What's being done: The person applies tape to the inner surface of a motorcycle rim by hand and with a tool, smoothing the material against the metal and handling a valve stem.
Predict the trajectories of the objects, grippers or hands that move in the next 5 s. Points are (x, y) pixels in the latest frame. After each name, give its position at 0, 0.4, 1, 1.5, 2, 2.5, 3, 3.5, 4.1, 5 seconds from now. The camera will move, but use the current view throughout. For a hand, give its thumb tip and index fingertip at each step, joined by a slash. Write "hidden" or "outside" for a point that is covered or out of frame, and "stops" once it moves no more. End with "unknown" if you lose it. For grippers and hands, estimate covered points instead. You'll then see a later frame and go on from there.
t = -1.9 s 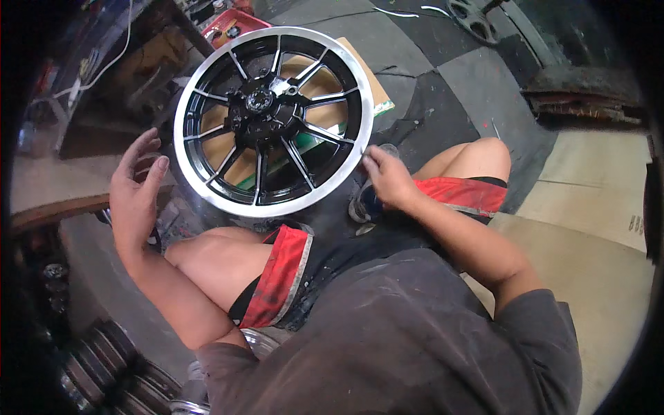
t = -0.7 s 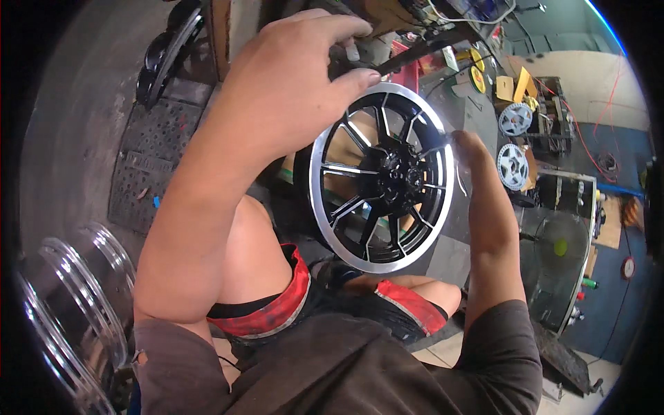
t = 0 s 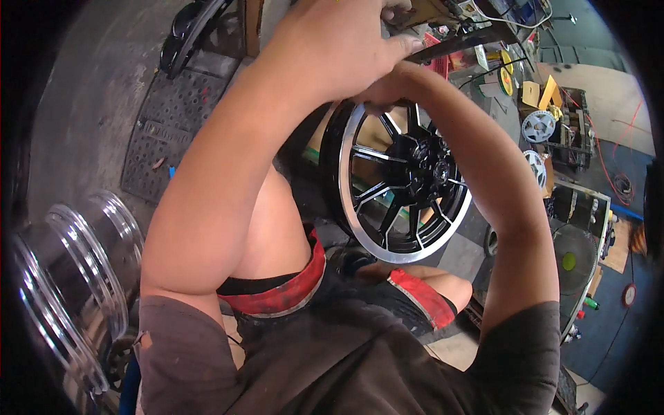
left hand: (416, 43)/(397, 3) (397, 35)/(378, 5) (394, 41)/(380, 13) (396, 50)/(387, 22) (389, 60)/(382, 33) (364, 95)/(359, 72) (349, 151)/(331, 94) (376, 86)/(365, 76) (323, 55)/(331, 49) (355, 58)/(349, 49)
right hand: (367, 113)/(364, 111) (349, 118)/(341, 115) (358, 133)/(348, 129) (357, 139)/(358, 140) (344, 212)/(350, 212) (425, 266)/(422, 262) (472, 203)/(462, 201) (438, 239)/(438, 238) (377, 75)/(367, 71) (349, 229)/(352, 225)

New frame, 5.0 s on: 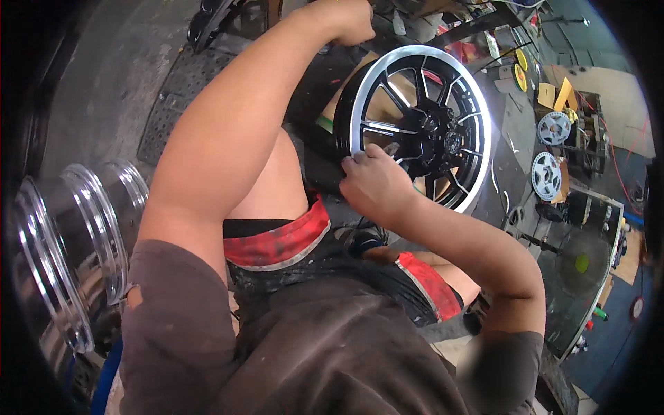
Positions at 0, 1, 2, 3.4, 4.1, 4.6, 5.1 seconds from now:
small metal scraper blade: (390, 150) (414, 70) hidden hidden hidden (390, 102) hidden
left hand: (363, 34)/(359, 29) (380, 37)/(369, 25) (348, 78)/(347, 68) (368, 24)/(358, 22) (373, 30)/(364, 22) (378, 35)/(370, 26) (367, 71)/(357, 57)
right hand: (357, 195)/(360, 192) (367, 85)/(361, 84) (491, 186)/(485, 185) (380, 66)/(379, 66) (371, 128)/(360, 116) (341, 142)/(344, 139) (425, 229)/(420, 222)

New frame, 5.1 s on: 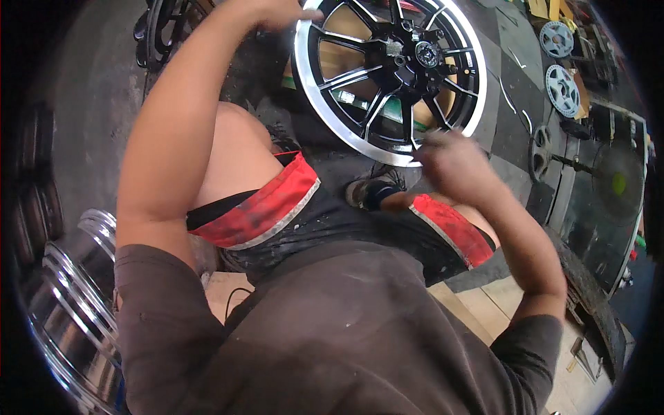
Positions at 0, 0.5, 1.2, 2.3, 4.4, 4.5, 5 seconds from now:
left hand: (312, 18)/(300, 10) (305, 29)/(299, 1) (275, 5)/(282, 1) outside (293, 10)/(289, 12) (282, 6)/(278, 6) outside
right hand: (432, 165)/(424, 158) (467, 131)/(462, 133) (353, 31)/(343, 22) (347, 135)/(350, 132) (388, 58)/(385, 54) (372, 44)/(368, 40) outside

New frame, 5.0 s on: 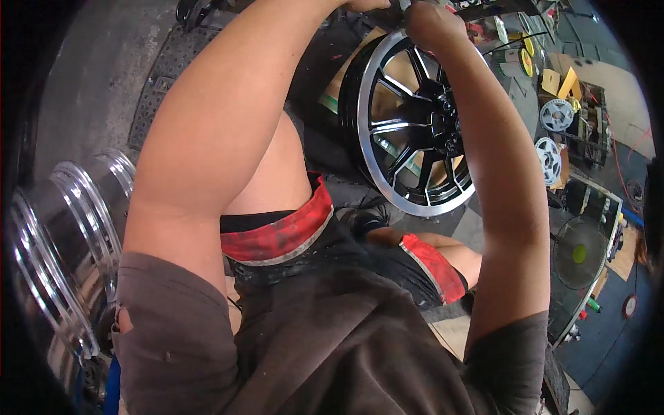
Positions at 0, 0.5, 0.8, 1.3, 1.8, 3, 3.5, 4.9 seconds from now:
small metal scraper blade: hidden (401, 84) (420, 149) hidden hidden hidden hidden hidden
left hand: (381, 5)/outside (379, 5)/outside (383, 8)/outside (389, 1)/outside (380, 29)/(366, 13) (384, 13)/(369, 1) (381, 2)/outside (420, 94)/(422, 85)
right hand: (416, 28)/(420, 27) (356, 128)/(360, 127) (381, 186)/(380, 183) (367, 45)/(371, 42) (395, 230)/(399, 225) (420, 129)/(410, 121) (392, 29)/(387, 28) (419, 221)/(421, 216)

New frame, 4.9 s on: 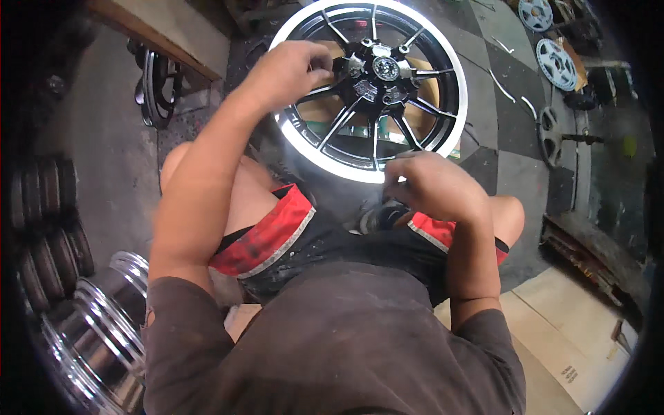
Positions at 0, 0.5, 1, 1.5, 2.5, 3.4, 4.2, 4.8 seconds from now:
small yellow plugs: hidden hidden (329, 37) (331, 43) (334, 52) (367, 38) (400, 46) (391, 129)
left hand: (325, 73)/(325, 64) (340, 78)/(342, 70) (331, 29)/(336, 30) (371, 103)/(379, 93) (348, 36)/(346, 37) (371, 29)/(374, 31) (400, 34)/(397, 37) (397, 104)/(404, 116)
right hand: (397, 189)/(398, 183) (387, 197)/(381, 192) (391, 192)/(386, 186) (387, 186)/(384, 180) (393, 191)/(384, 182) (394, 196)/(387, 187) (406, 165)/(408, 161) (392, 136)/(405, 122)

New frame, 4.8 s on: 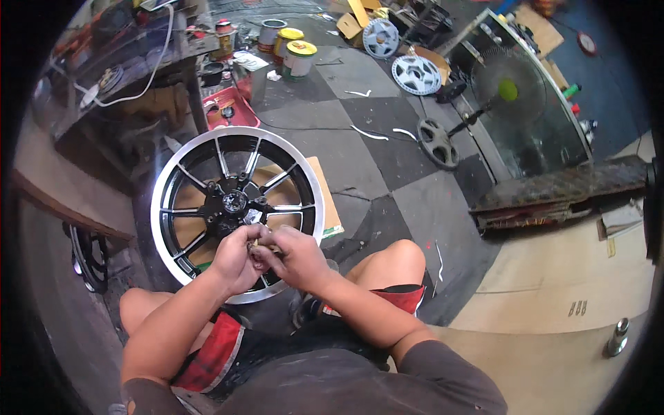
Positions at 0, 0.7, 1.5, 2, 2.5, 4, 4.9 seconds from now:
left hand: (255, 225)/(263, 232) (219, 224)/(246, 232) (199, 196)/(234, 211) (175, 204)/(198, 208) (175, 224)/(171, 211) (228, 220)/(234, 204) (229, 219)/(235, 203)
right hand: (257, 255)/(261, 239) (237, 268)/(228, 245) (273, 292)/(253, 283) (351, 84)/(360, 68) (347, 162)/(332, 171) (259, 224)/(255, 213) (256, 221)/(250, 211)

